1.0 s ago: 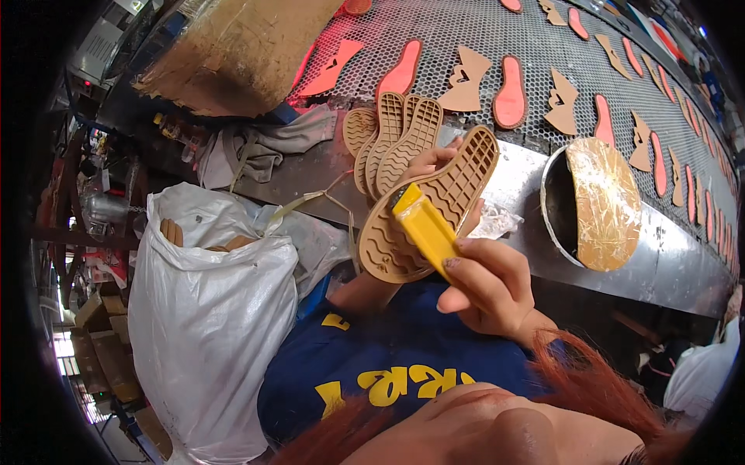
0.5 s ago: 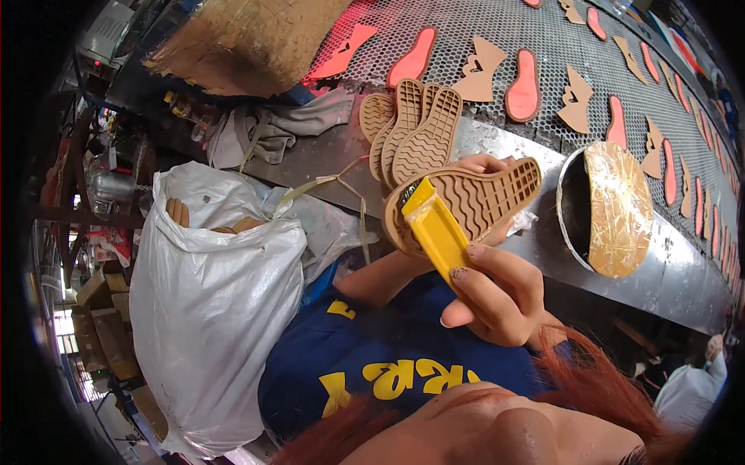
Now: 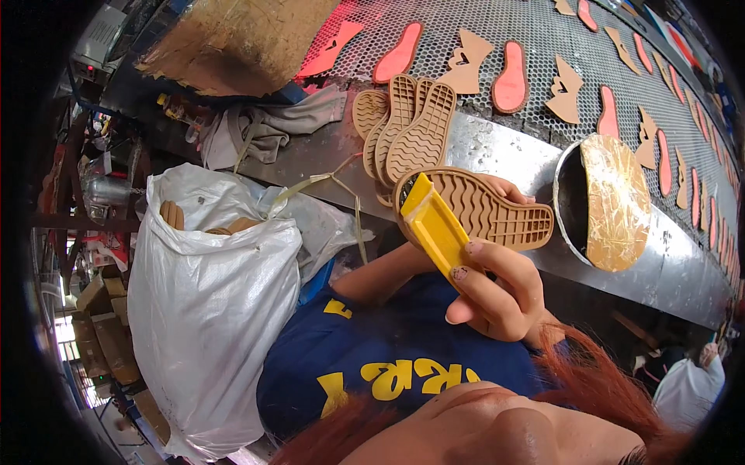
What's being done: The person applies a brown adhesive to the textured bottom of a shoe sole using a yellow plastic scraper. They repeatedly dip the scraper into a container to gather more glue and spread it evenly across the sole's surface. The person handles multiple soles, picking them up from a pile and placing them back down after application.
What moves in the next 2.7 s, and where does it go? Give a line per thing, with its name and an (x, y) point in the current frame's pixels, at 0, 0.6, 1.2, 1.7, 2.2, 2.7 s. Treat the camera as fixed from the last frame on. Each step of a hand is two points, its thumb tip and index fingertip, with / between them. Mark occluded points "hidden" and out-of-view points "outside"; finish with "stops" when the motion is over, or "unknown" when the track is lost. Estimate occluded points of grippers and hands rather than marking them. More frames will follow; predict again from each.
brown rubber shoe sole: (475, 213) (453, 174) (463, 192) (469, 198) (465, 191) outside
yellow plastic scraper: (438, 231) (518, 186) (483, 197) (506, 198) (460, 263) (589, 227)
left hand: (488, 209)/(505, 187) (435, 168)/(480, 164) (424, 160)/(483, 175) (437, 161)/(493, 182) (441, 156)/(496, 177) outside
right hand: (441, 325)/(462, 274) (522, 229)/(541, 228) (514, 211)/(517, 198) (523, 230)/(518, 218) (498, 274)/(495, 269) (608, 262)/(627, 257)

